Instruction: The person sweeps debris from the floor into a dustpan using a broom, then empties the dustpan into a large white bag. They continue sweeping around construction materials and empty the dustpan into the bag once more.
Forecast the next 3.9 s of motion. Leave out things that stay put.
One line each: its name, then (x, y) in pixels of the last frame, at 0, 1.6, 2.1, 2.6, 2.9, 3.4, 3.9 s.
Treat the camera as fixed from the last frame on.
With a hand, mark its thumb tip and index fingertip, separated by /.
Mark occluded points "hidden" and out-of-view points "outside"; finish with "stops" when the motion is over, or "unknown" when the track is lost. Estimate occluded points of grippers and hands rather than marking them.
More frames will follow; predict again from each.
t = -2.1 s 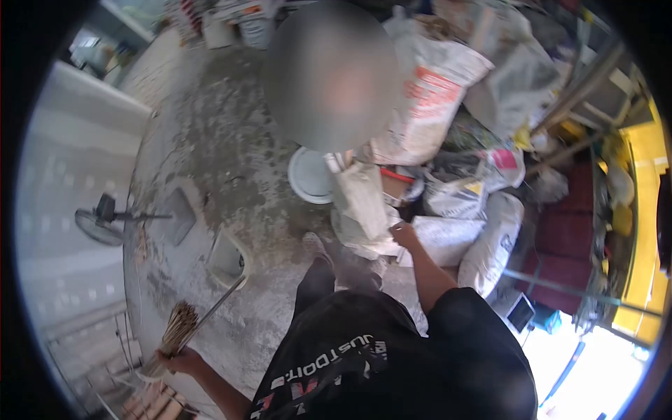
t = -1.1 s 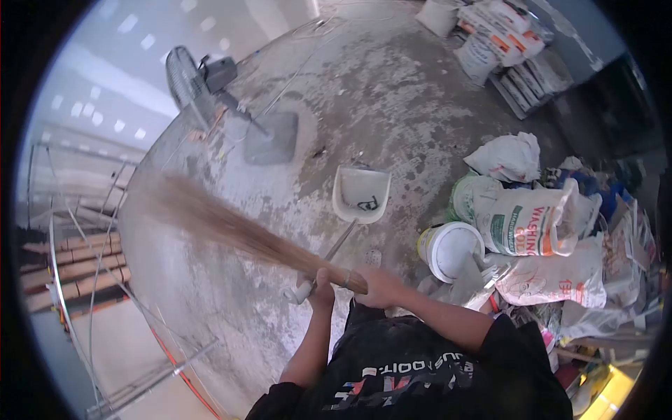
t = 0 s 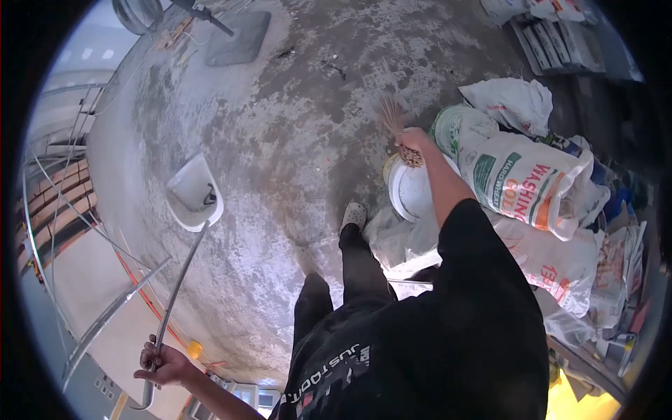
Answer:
brown stick broom: (399, 128) (280, 162) (251, 187) (227, 234) (226, 212) (251, 86) (254, 93)
white long-handled dustpan: (195, 194) (176, 209) (147, 225) (142, 231) (148, 217) (150, 166) (161, 102)
left hand: (135, 376)/(148, 358) (139, 333)/(150, 330) (128, 349)/(136, 344) (129, 344)/(138, 341) (124, 344)/(133, 342) (100, 296)/(111, 293) (75, 238)/(85, 225)
right hand: (395, 145)/(399, 147) (290, 184)/(291, 177) (274, 195)/(273, 192) (248, 240)/(243, 232) (241, 218)/(241, 213) (264, 109)/(268, 101) (278, 103)/(279, 102)

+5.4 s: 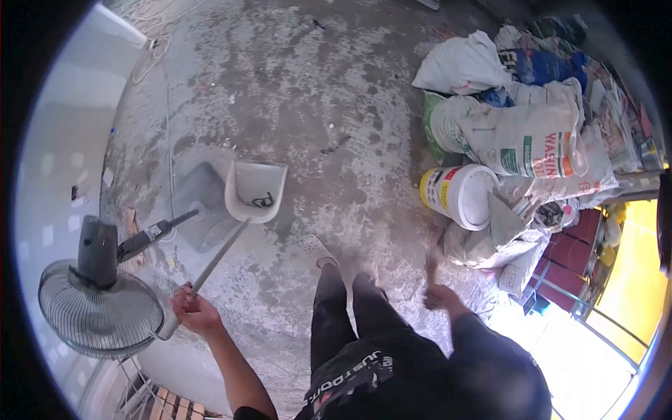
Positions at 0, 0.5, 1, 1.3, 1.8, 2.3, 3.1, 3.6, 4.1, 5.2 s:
brown stick broom: (432, 273) (321, 209) (338, 252) (286, 213) (420, 221) (606, 177) (597, 188) (599, 190) (650, 223) (610, 183)
white long-handled dustpan: (255, 192) (226, 172) (228, 173) (219, 168) (258, 162) (261, 158) stops
left hand: (171, 302)/(186, 309) (126, 281)/(144, 288) (122, 306)/(140, 312) (125, 311)/(141, 314) (212, 199)/(213, 199) (257, 292)/(270, 245) (468, 191)/(468, 164) (484, 195)/(485, 167) (599, 268)/(584, 236) (568, 246)/(554, 222)
right hand: (426, 288)/(429, 294) (321, 257)/(323, 248) (309, 275)/(312, 278) (278, 253)/(285, 250) (430, 282)/(422, 276) (589, 172)/(585, 170) (575, 202)/(573, 199) (560, 214)/(562, 194) (644, 257)/(645, 235) (591, 195)/(586, 194)

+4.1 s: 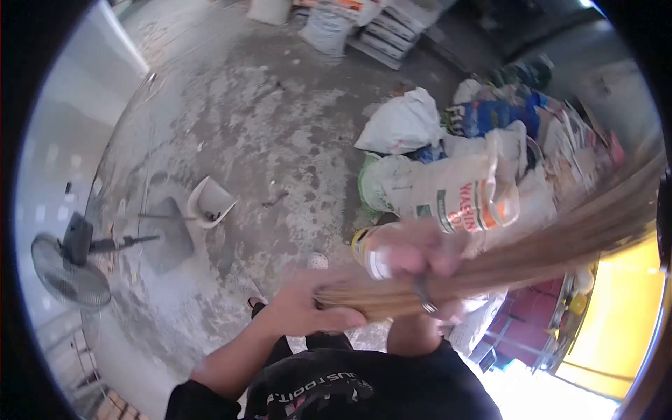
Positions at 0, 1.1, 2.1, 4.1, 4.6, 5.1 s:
brown stick broom: (499, 268) (459, 223) (283, 207) (329, 233) (343, 199) (343, 155)
white long-handled dustpan: (211, 203) (211, 203) (211, 203) (238, 177) (245, 172) (258, 135)
left hand: (359, 322)/(355, 284) (381, 299)/(368, 272) (173, 214)/(201, 204) (166, 187)/(161, 191) (194, 156)/(188, 167) (206, 108)/(209, 120)
right hand: (451, 322)/(437, 287) (401, 241)/(399, 240) (221, 228)/(226, 202) (320, 251)/(326, 252) (325, 211)/(335, 212) (339, 172)/(345, 175)

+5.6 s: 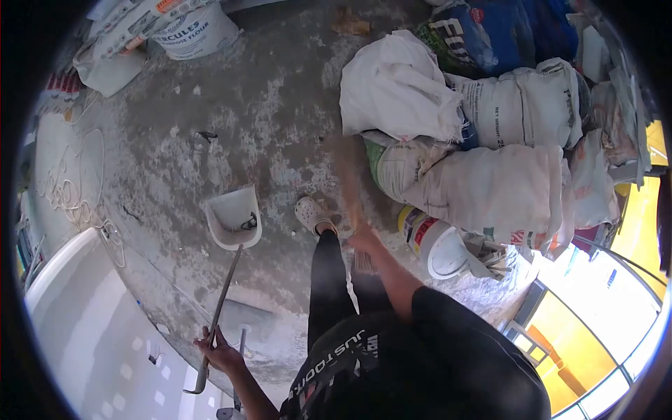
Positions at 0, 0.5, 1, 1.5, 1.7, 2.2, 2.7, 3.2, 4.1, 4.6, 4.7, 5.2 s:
brown stick broom: (354, 199) (368, 189) (341, 222) (325, 223) (342, 203) (319, 126) (311, 53) (365, 2) outside outside outside outside
white long-handled dustpan: (233, 218) (237, 213) (254, 222) (244, 248) (231, 238) (205, 186) (228, 127) (219, 85) outside outside outside outside
left hand: (197, 340)/(203, 335) (194, 320)/(198, 317) (221, 349)/(222, 343) (220, 363)/(228, 355) (209, 352)/(212, 344) (168, 305)/(177, 295) (170, 221)/(177, 224) (128, 185)/(117, 196) outside unknown
right hand: (351, 238)/(359, 224) (367, 230)/(370, 224) (361, 255)/(366, 242) (330, 261)/(334, 258) (324, 239)/(329, 238) (333, 178)/(345, 146) (315, 68)/(325, 65) (364, 20)/(368, 23) (365, 0)/(373, 6) outside outside outside

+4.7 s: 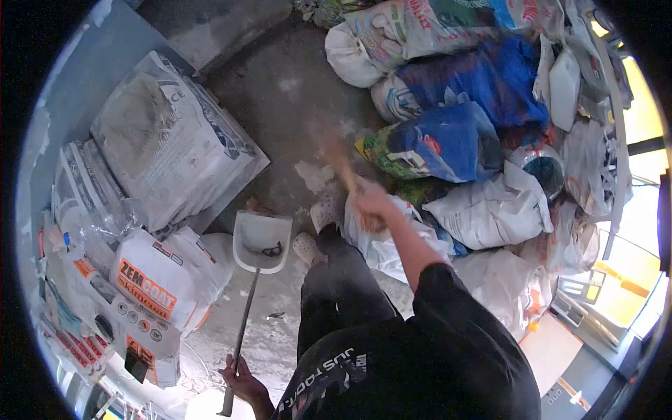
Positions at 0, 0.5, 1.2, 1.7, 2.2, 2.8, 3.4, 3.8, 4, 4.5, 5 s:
brown stick broom: (346, 176) (359, 112) (350, 99) (364, 107) (332, 122) (306, 10) (308, 11) outside (315, 3) outside (318, 6)
white long-handled dustpan: (261, 243) (281, 150) (294, 95) (279, 93) (268, 98) (251, 47) (263, 11) (269, 18) (267, 16) (264, 13) (261, 14)
left hand: (226, 372)/(230, 364) (239, 262)/(242, 258) (263, 148)/(270, 153) (255, 146)/(265, 150) (280, 143)/(280, 145) (250, 85)/(257, 92) (263, 23)/(268, 31) (260, 34)/(267, 40) (261, 31)/(268, 37) stops
right hand: (350, 202)/(354, 188) (369, 138)/(370, 119) (365, 127)/(360, 114) (364, 127)/(366, 116) (343, 149)/(343, 139) (322, 22)/(320, 17) (326, 16)/(322, 16) (331, 2)/(324, 2) outside outside (337, 6)/(329, 6)

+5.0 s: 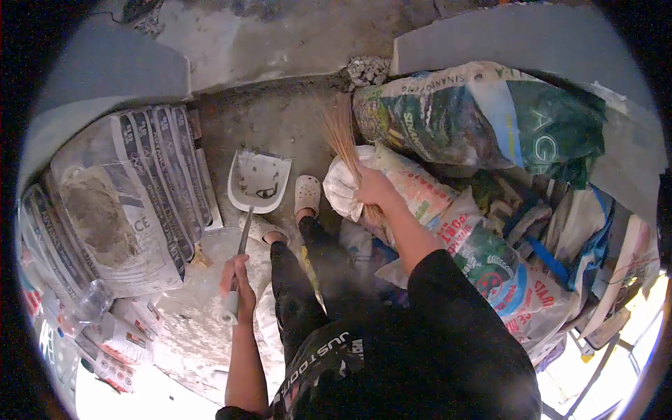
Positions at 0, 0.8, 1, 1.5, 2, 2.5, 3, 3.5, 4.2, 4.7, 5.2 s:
brown stick broom: (350, 160) (359, 151) (363, 146) (368, 145) (355, 159) (336, 159) (356, 141) (363, 146) (349, 167) (323, 188) (307, 201)
white long-handled dustpan: (258, 182) (260, 177) (261, 177) (260, 177) (261, 180) (255, 173) (254, 171) (259, 169) (257, 168) (236, 181) (226, 204)
left hand: (238, 261)/(244, 258) (240, 258)/(247, 256) (240, 258)/(247, 256) (237, 259)/(245, 255) (239, 261)/(247, 258) (228, 255)/(238, 253) (220, 249)/(231, 246) (225, 247)/(235, 243) (223, 247)/(235, 246) (226, 250)/(233, 251) (223, 261)/(227, 266)
right hand: (365, 189)/(362, 167) (373, 182)/(369, 157) (386, 193)/(382, 165) (378, 191)/(374, 163) (367, 189)/(367, 166) (362, 196)/(354, 167) (379, 185)/(374, 164) (366, 185)/(364, 159) (353, 195)/(354, 174) (323, 221)/(330, 200) (309, 233)/(312, 208)

